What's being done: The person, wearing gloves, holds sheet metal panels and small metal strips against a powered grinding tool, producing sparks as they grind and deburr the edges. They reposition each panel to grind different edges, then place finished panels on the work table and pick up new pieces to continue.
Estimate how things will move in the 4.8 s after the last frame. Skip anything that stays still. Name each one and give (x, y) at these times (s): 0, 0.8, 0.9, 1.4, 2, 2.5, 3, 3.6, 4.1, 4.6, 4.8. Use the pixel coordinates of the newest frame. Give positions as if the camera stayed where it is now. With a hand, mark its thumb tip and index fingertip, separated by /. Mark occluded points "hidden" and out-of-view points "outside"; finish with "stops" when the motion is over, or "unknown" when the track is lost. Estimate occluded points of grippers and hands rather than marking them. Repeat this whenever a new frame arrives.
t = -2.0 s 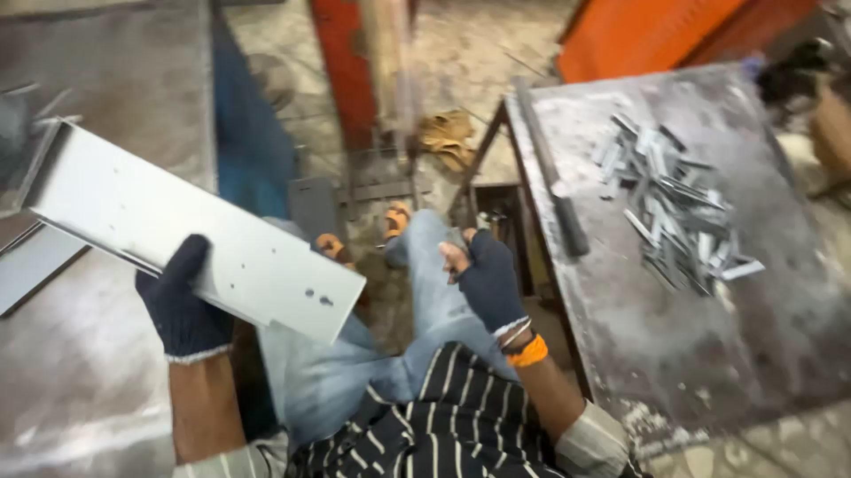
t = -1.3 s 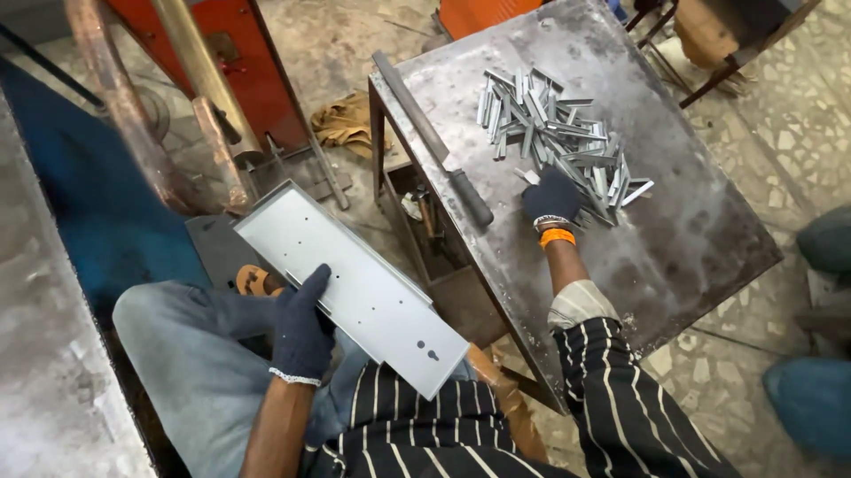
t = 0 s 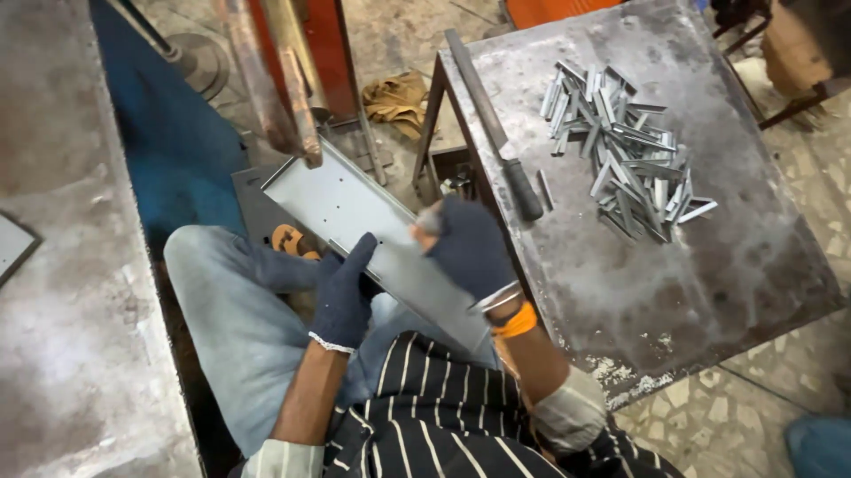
grey sheet metal panel: (379, 252) (311, 266) (307, 267) (299, 271) (265, 264) (268, 261) (266, 252) (244, 192) (258, 213) (197, 253) (134, 300)
flat metal spacer bar: (428, 220) (332, 257) (333, 256) (352, 226) (351, 213) (348, 202) (342, 187) hidden hidden hidden hidden
small metal channel strip: hidden hidden hidden (302, 224) (288, 189) (291, 188) (292, 175) (290, 176) (292, 185) (214, 211) (105, 270)
left hand: (365, 248)/(370, 239) (337, 263)/(343, 256) (333, 261)/(338, 254) (325, 261)/(327, 246) (294, 238)/(288, 206) (294, 230)/(285, 196) (293, 212)/(287, 177) (258, 145)/(256, 121) (272, 165)/(273, 142) (225, 221)/(224, 190) (179, 269)/(160, 246)
right hand: (419, 231)/(436, 223) (344, 265)/(337, 251) (349, 269)/(339, 250) (355, 242)/(348, 210) (340, 216)/(348, 208) (336, 209)/(351, 204) (339, 193)/(361, 196) (334, 205)/(348, 197) (349, 226)/(362, 225) (286, 232)/(321, 243) (239, 264)/(270, 265)

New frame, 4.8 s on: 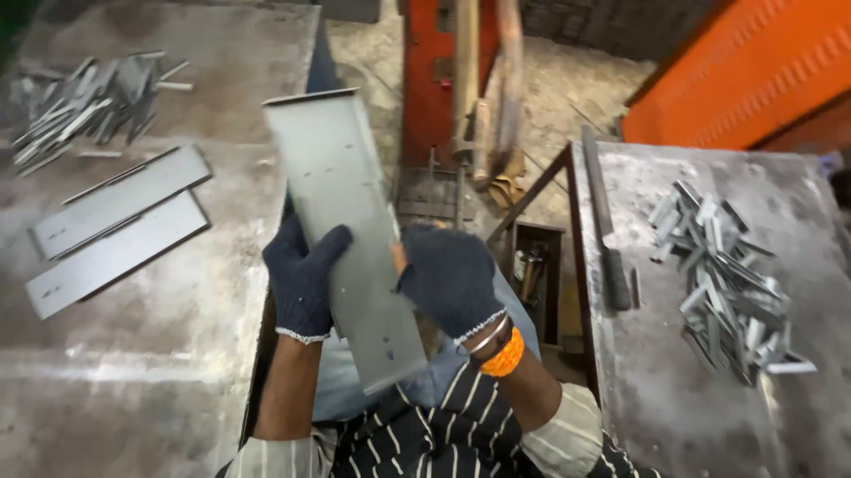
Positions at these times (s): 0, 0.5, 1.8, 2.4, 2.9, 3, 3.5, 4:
grey sheet metal panel: (348, 242) (155, 395) (125, 415) stops
grey sheet metal panel: (117, 254) (117, 254) (193, 293) (203, 201) (488, 268) (529, 274) (616, 281) (625, 264)
flat metal spacer bar: hidden (289, 321) (309, 312) (378, 267) (603, 266) (612, 268) (653, 279) (601, 279)
small metal channel strip: (387, 210) (160, 362) (102, 397) hidden hidden hidden hidden hidden
small metal channel strip: (634, 285) (634, 285) (634, 285) (634, 285) (634, 285) (634, 285) (665, 278) (602, 256)
left hand: (342, 232)/(330, 209) (143, 395)/(135, 392) (242, 282)/(174, 248) (231, 195)/(176, 179) (448, 244)/(450, 230) (486, 258)/(486, 245) (575, 258)/(574, 251) (569, 261)/(563, 259)
right hand: (393, 245)/(413, 255) (297, 330)/(301, 325) (317, 318)/(319, 314) (384, 273)/(378, 272) (593, 270)/(606, 282) (628, 272)/(642, 283) (647, 273)/(658, 285) (600, 285)/(608, 278)

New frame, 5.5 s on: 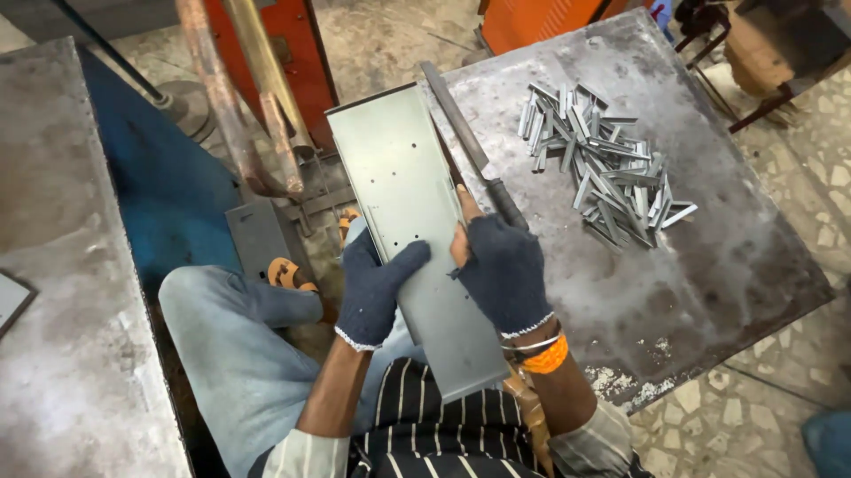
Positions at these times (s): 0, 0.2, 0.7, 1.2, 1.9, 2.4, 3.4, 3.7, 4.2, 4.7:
grey sheet metal panel: (416, 239) (400, 248) (315, 264) (319, 274) (292, 228) (297, 218) (184, 429) outside outside outside
grey sheet metal panel: hidden hidden hidden hidden hidden (28, 417) (28, 417) (28, 417) (28, 417) (132, 413)
flat metal spacer bar: (461, 219) (440, 220) (326, 233) (323, 241) hidden hidden hidden outside (164, 444) (174, 417)
small metal channel strip: (452, 202) (430, 204) (305, 214) (300, 225) (294, 215) (230, 299) (121, 439) outside outside outside
left hand: (420, 244)/(412, 222) (394, 248)/(389, 225) (279, 266)/(276, 247) (275, 274)/(276, 255) (245, 218)/(248, 205) (242, 204)/(246, 188) (129, 451)/(129, 446) outside (109, 423)/(36, 434) (174, 372)/(68, 398)
right hand: (459, 231)/(461, 190) (439, 235)/(434, 186) (323, 246)/(312, 192) (316, 260)/(333, 260) (317, 246)/(330, 235) (319, 259)/(331, 250) (170, 430)/(189, 407) (146, 477)/(162, 471) (177, 438)/(190, 432) (188, 411)/(201, 406)

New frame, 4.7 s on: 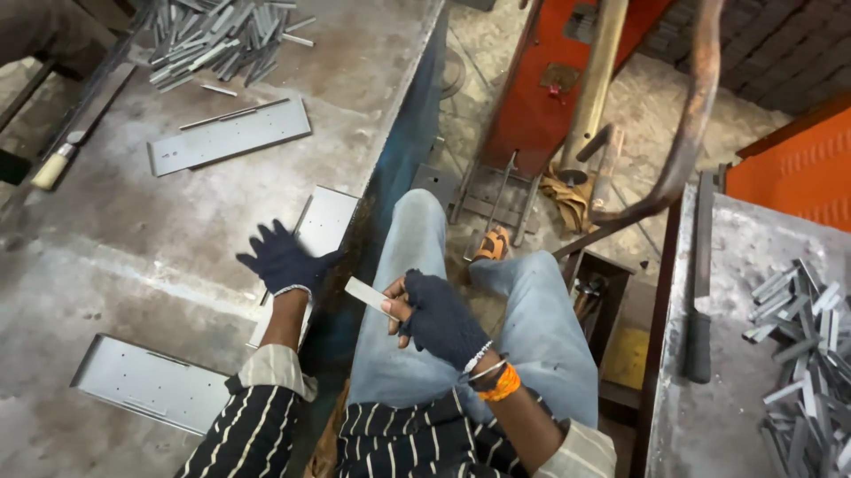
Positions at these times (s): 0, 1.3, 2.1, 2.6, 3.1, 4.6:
grey sheet metal panel: (306, 259) (532, 300) (541, 278) (522, 268) (523, 294) (576, 287)
flat metal spacer bar: (371, 297) hidden (549, 317) (539, 289) (574, 284) (639, 272)
small metal channel strip: hidden hidden hidden (533, 278) (568, 269) (638, 252)
left hand: (342, 251)/(281, 216) (529, 262)/(525, 245) (523, 291)/(521, 280) (515, 293)/(513, 285) (510, 294)/(506, 281) (571, 269)/(565, 246)
right hand: (385, 303)/(388, 305) (752, 360)/(771, 377) (539, 324)/(557, 309) (545, 304)/(546, 286) (569, 305)/(578, 282) (622, 279)/(635, 287)

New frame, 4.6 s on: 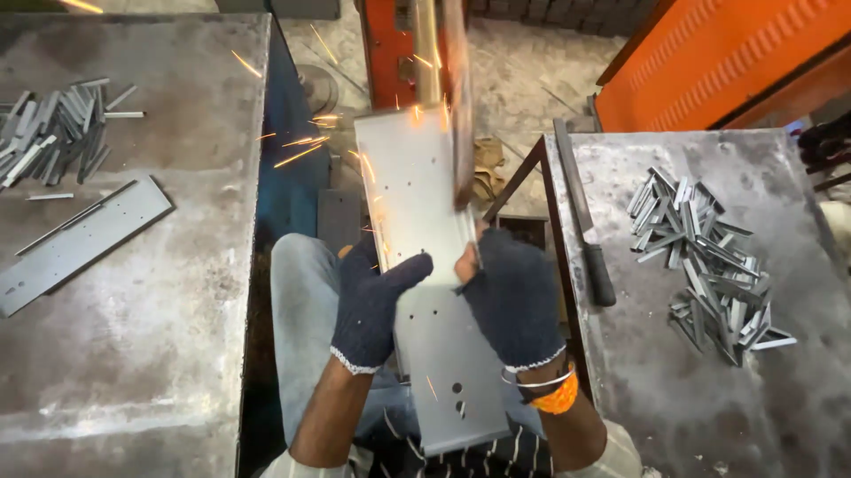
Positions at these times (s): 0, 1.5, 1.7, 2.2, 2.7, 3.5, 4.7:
grey sheet metal panel: (428, 279) (385, 259) (347, 277) (264, 291) (204, 375) outside outside
grey sheet metal panel: hidden hidden hidden (30, 314) (30, 314) (30, 314) (144, 353)
flat metal spacer bar: (475, 243) hidden hidden hidden (280, 306) (264, 376) (281, 332)
small metal channel strip: (467, 226) (443, 227) (399, 221) (328, 239) (247, 314) hidden hidden
left hand: (423, 263)/(417, 242) (389, 238)/(388, 211) (358, 254)/(353, 233) (295, 271)/(281, 246) (190, 361)/(207, 348) (146, 442)/(108, 443) (229, 336)/(158, 324)
right hand: (464, 255)/(477, 258) (435, 266)/(462, 279) (399, 253)/(425, 268) (351, 312)/(377, 313) (271, 309)/(284, 301) (256, 379)/(267, 369) (278, 335)/(287, 330)

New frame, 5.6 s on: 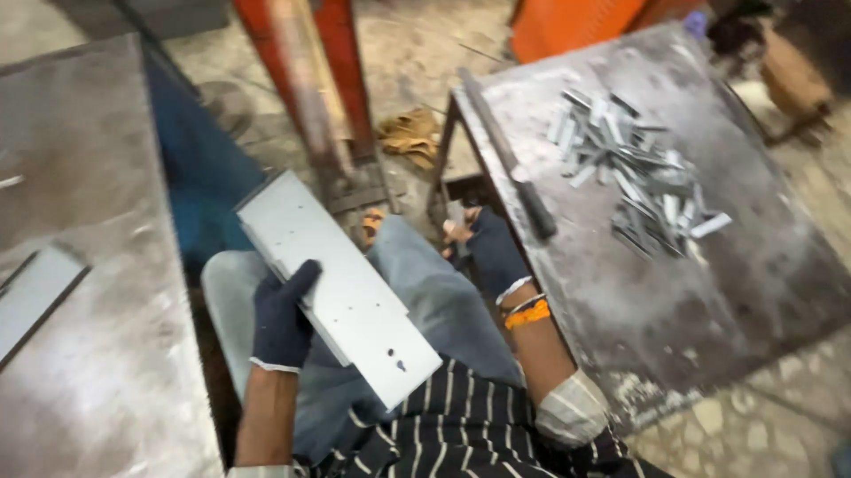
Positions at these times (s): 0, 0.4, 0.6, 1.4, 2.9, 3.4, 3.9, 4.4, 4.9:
grey sheet metal panel: (338, 287) (526, 239) (540, 227) (499, 228) (429, 277) (329, 258) (253, 287) (256, 303) (242, 316)
flat metal spacer bar: (457, 223) (567, 175) (556, 181) (480, 222) (473, 239) (415, 225) (388, 235) stops
small metal channel strip: hidden hidden hidden hidden (464, 229) (405, 206) (375, 210) stops
left hand: (311, 269)/(310, 256) (429, 247)/(432, 242) (429, 249)/(431, 246) (426, 248)/(425, 242) (437, 269)/(431, 249) (374, 253)/(368, 237) (339, 256)/(329, 234) (335, 257)/(329, 232) (339, 265)/(335, 245)
right hand: (450, 224)/(454, 221) (563, 174)/(591, 180) (558, 166)/(588, 174) (501, 236)/(501, 253) (472, 254)/(468, 227) (415, 238)/(411, 202) (380, 236)/(391, 237) (379, 233)/(387, 230) (378, 244)/(395, 255)

